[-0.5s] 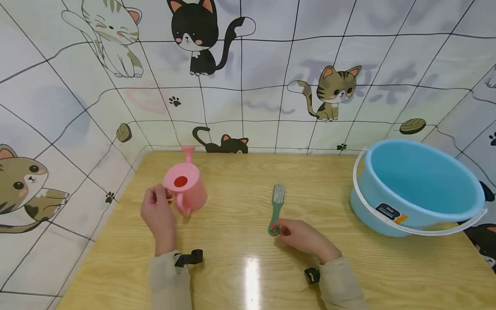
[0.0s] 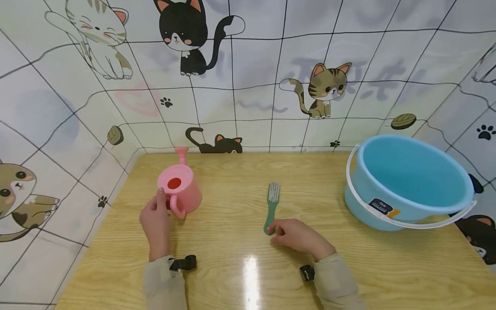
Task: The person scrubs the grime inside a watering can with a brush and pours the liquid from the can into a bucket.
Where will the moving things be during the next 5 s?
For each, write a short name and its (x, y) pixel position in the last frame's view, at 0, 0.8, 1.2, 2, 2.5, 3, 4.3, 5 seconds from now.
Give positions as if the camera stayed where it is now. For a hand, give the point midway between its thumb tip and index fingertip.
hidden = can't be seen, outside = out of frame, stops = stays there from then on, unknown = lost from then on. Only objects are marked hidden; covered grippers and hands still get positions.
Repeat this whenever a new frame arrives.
green scrub brush with white bristles: (272, 207) (272, 206) (272, 207) (274, 210) (276, 210) (278, 209) (280, 207) (289, 191)
left hand: (168, 197) (187, 209) (190, 211) (190, 210) (190, 210) (190, 209) (192, 207) (194, 204)
right hand: (273, 236) (272, 234) (274, 235) (276, 239) (277, 239) (282, 234) (294, 230) (304, 193)

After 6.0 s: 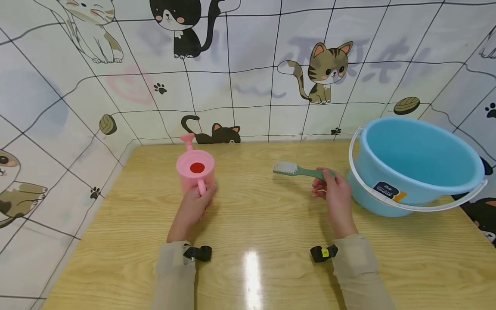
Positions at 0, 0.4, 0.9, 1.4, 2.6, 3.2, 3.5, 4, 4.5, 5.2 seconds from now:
pink watering can: (196, 171) (202, 171) (212, 171) (221, 172) (231, 174) stops
green scrub brush with white bristles: (302, 171) (306, 170) (308, 168) (309, 166) (313, 160) (310, 159) (303, 153) (303, 153) (294, 155) (282, 162)
left hand: (215, 196) (219, 195) (226, 197) (233, 198) (244, 201) (248, 203) stops
right hand: (327, 171) (330, 169) (334, 168) (335, 168) (334, 161) (335, 158) (331, 151) (330, 148) (319, 149) (303, 154)

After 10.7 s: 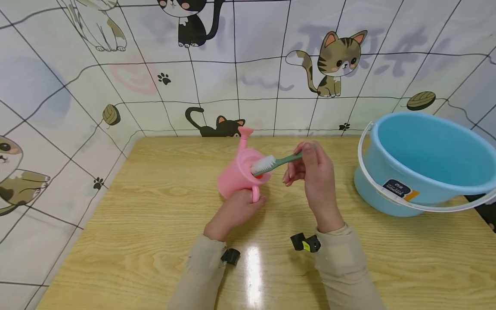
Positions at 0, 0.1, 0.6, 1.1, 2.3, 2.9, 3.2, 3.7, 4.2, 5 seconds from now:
right hand: (303, 151) (305, 151) (313, 150) (308, 149) (298, 151) (296, 151) (295, 151) (294, 151) (291, 153) (296, 160)

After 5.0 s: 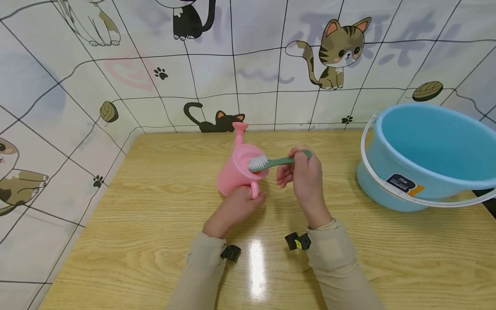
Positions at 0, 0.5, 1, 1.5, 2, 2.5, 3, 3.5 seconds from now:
right hand: (296, 156) (293, 156) (293, 156) (290, 156) (289, 157) stops

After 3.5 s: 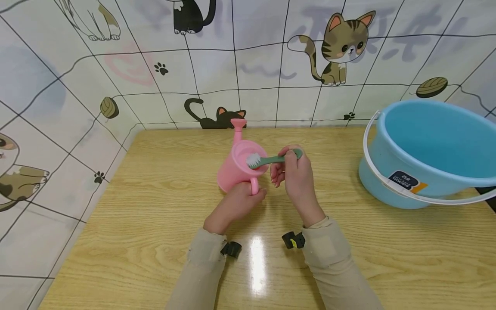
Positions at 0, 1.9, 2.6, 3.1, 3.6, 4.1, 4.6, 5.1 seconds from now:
green scrub brush with white bristles: (273, 159) (265, 165) (260, 160) (256, 159) (260, 161) (267, 158) (269, 157) (265, 160)
right hand: (287, 154) (273, 159) (268, 155) (264, 153) (267, 156) (283, 152) (290, 151) (281, 155)

